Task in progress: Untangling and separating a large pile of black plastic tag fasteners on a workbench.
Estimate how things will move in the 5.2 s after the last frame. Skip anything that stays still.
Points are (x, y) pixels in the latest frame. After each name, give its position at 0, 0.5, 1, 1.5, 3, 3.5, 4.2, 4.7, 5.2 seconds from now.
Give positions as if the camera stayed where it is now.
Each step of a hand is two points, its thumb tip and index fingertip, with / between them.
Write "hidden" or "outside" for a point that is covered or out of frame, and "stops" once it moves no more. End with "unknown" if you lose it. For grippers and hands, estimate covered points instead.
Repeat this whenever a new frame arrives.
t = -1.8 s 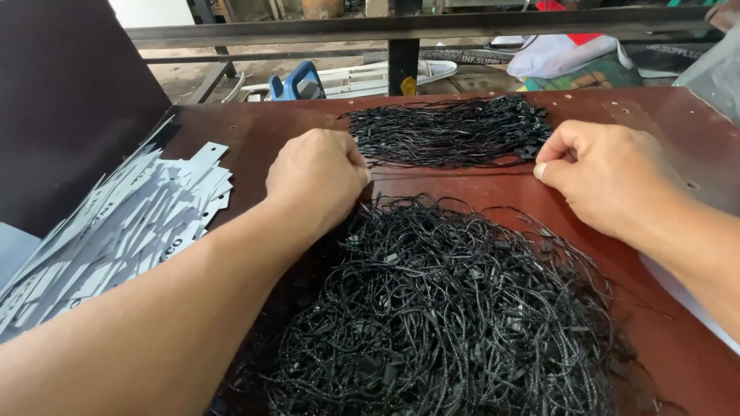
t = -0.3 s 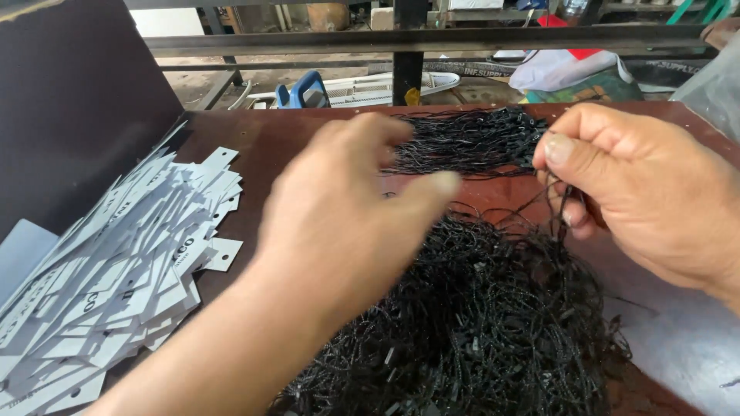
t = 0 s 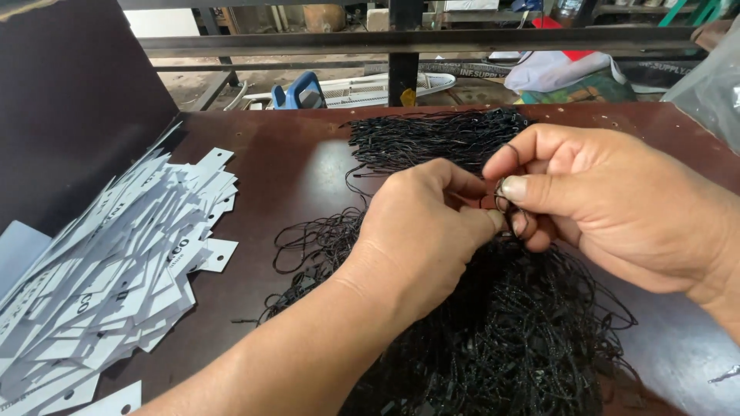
black string tag fastener: (499, 201) (496, 169) (478, 187) (473, 197) (481, 166) (449, 177) (449, 180) (459, 180) (459, 180)
left hand: (507, 218)/(492, 206) (509, 186)/(494, 185) (472, 192)/(474, 209) (468, 206)/(463, 228) (414, 129)/(408, 116) (341, 185)/(370, 178) (350, 177)/(364, 184) (401, 168)/(389, 197) (400, 220)/(393, 231)
right hand: (508, 192)/(489, 179) (501, 167)/(504, 172) (503, 184)/(490, 200) (478, 183)/(480, 210) (542, 180)/(530, 194) (541, 178)/(535, 192) (540, 178)/(535, 188) (543, 163)/(539, 175) (503, 251)/(482, 244)

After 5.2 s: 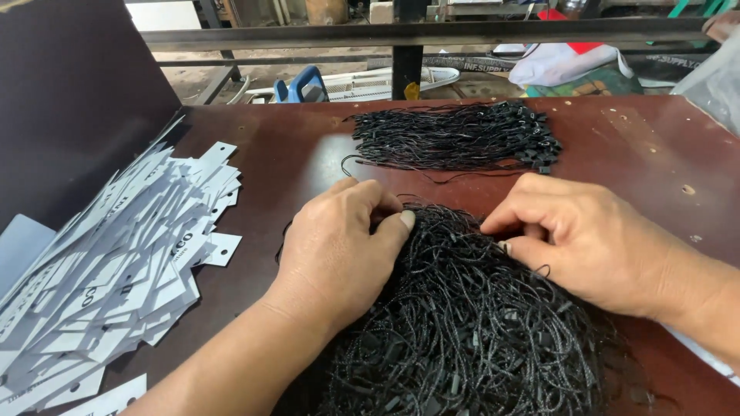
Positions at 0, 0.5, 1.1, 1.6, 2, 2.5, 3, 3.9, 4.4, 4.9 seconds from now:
black string tag fastener: hidden (500, 235) (528, 216) (515, 218) (519, 207) (514, 220) (517, 213) (531, 219) (527, 219) (525, 218)
right hand: (509, 246)/(487, 238) (504, 239)/(497, 226) (535, 192)/(525, 200) (525, 208)/(526, 222) (527, 202)/(525, 202) (522, 226)/(524, 219) (528, 213)/(511, 210) (527, 212)/(520, 207) (519, 209)/(521, 206) (520, 207)/(518, 199)

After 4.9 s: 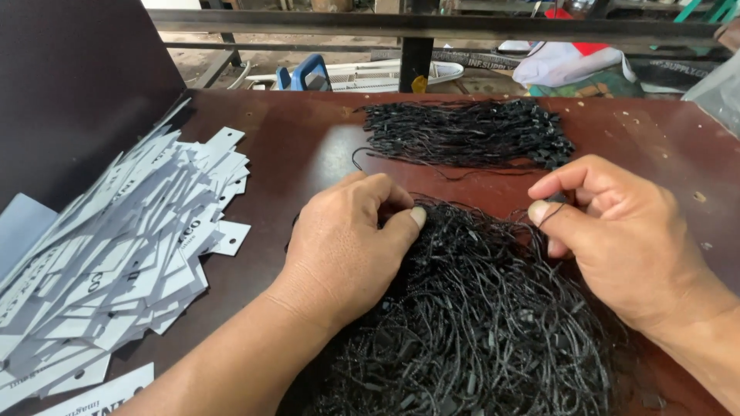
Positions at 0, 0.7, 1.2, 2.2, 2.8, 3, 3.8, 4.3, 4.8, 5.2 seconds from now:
black string tag fastener: (541, 220) (525, 193) (583, 128) (530, 160) (496, 181) (500, 184) (488, 146) (484, 130) hidden hidden
left hand: (415, 213)/(406, 221) (459, 204)/(430, 191) (578, 160)/(562, 180) (393, 168)/(378, 200) (380, 175)/(430, 157) (385, 182)/(418, 184) (353, 151)/(385, 156) (386, 118)/(397, 105) (405, 162)/(399, 177) (427, 170)/(422, 172)
right hand: (536, 208)/(534, 200) (563, 173)/(521, 158) (598, 76)/(617, 58) (681, 120)/(665, 134) (597, 179)/(560, 171) (590, 181)/(554, 172) (578, 148)/(576, 144) (581, 137)/(566, 131) (574, 180)/(542, 177) (567, 179)/(544, 176)

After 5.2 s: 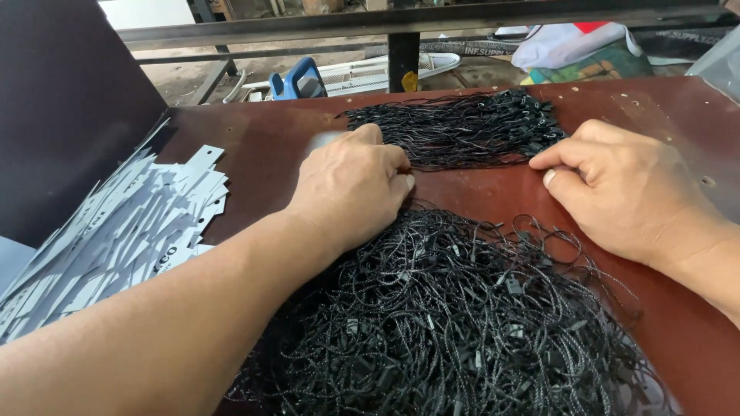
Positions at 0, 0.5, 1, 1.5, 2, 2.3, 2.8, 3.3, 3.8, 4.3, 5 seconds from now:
black string tag fastener: hidden hidden hidden (545, 230) (550, 215) (551, 219) (554, 202) (579, 171) (540, 143) (459, 133) (454, 119)
left hand: (408, 173)/(406, 175) (420, 174)/(417, 171) (395, 174)/(400, 192) (404, 222)/(395, 228) (401, 219)/(394, 226) (400, 219)/(395, 227) (427, 191)/(397, 149) (592, 225)/(588, 210) (435, 146)/(463, 186) (344, 126)/(344, 146) (337, 121)/(337, 132)
right hand: (560, 171)/(537, 169) (540, 180)/(520, 165) (547, 229)/(528, 219) (557, 213)/(566, 216) (565, 207)/(580, 187) (569, 213)/(566, 202) (584, 191)/(558, 184) (618, 134)/(593, 130) (633, 105)/(598, 124) (585, 130)/(571, 130) (564, 115)/(561, 126)

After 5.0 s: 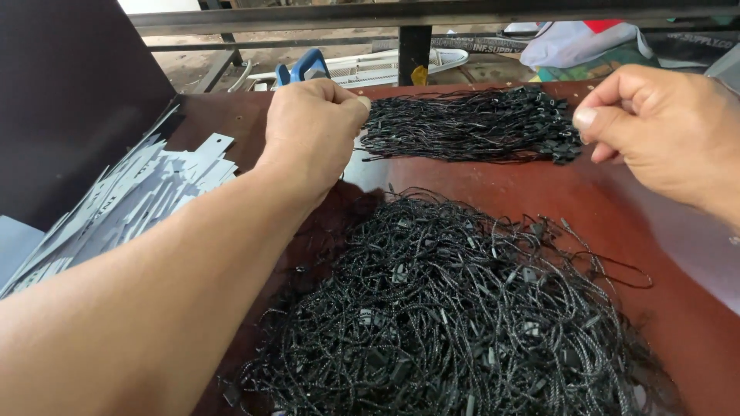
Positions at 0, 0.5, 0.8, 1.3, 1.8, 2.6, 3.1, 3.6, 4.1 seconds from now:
black string tag fastener: (472, 116) (489, 114) (479, 123) (470, 136) hidden hidden hidden hidden hidden
black string tag fastener: hidden hidden hidden hidden hidden hidden (533, 228) (555, 222) (561, 224)
left hand: (354, 114)/(354, 125) (359, 112)/(349, 129) (371, 132)/(381, 142) (375, 135)/(382, 145) (351, 113)/(360, 115) (371, 186)/(390, 193) (378, 183)/(388, 196) (375, 186)/(386, 199) (402, 178)/(397, 192)
right hand: (583, 115)/(580, 126) (614, 105)/(610, 113) (581, 115)/(583, 114) (562, 126)/(565, 128) (601, 119)/(584, 102) (618, 182)/(600, 178) (551, 218)/(548, 231) (568, 211)/(580, 196) (573, 214)/(565, 194)

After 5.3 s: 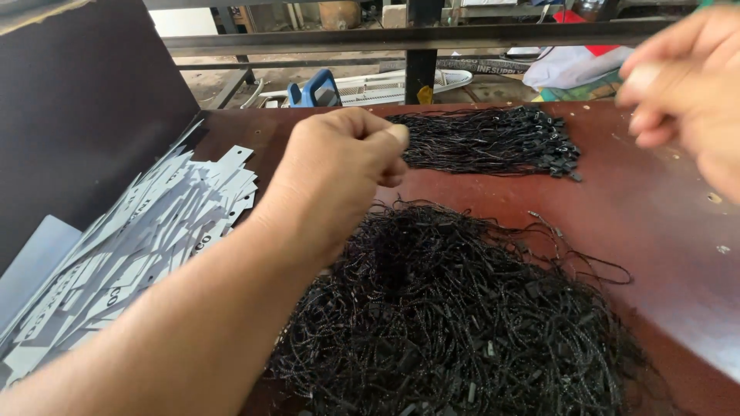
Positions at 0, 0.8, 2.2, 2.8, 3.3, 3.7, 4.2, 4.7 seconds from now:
black string tag fastener: (515, 118) (474, 152) hidden hidden hidden hidden hidden hidden
black string tag fastener: hidden hidden (520, 227) (543, 225) (556, 85) (480, 129) (473, 144) (470, 149)
left hand: (405, 133)/(404, 157) (388, 146)/(387, 153) (435, 213)/(432, 225) (436, 200)/(434, 202) (500, 136)/(502, 159) (381, 133)/(374, 152) (383, 144)/(390, 151) (383, 146)/(388, 157)
right hand: (637, 70)/(633, 63) (562, 143)/(561, 146) (534, 226)/(518, 223) (562, 201)/(562, 200) (611, 39)/(600, 38) (581, 112)/(586, 109) (558, 137)/(557, 136) (555, 141)/(553, 142)

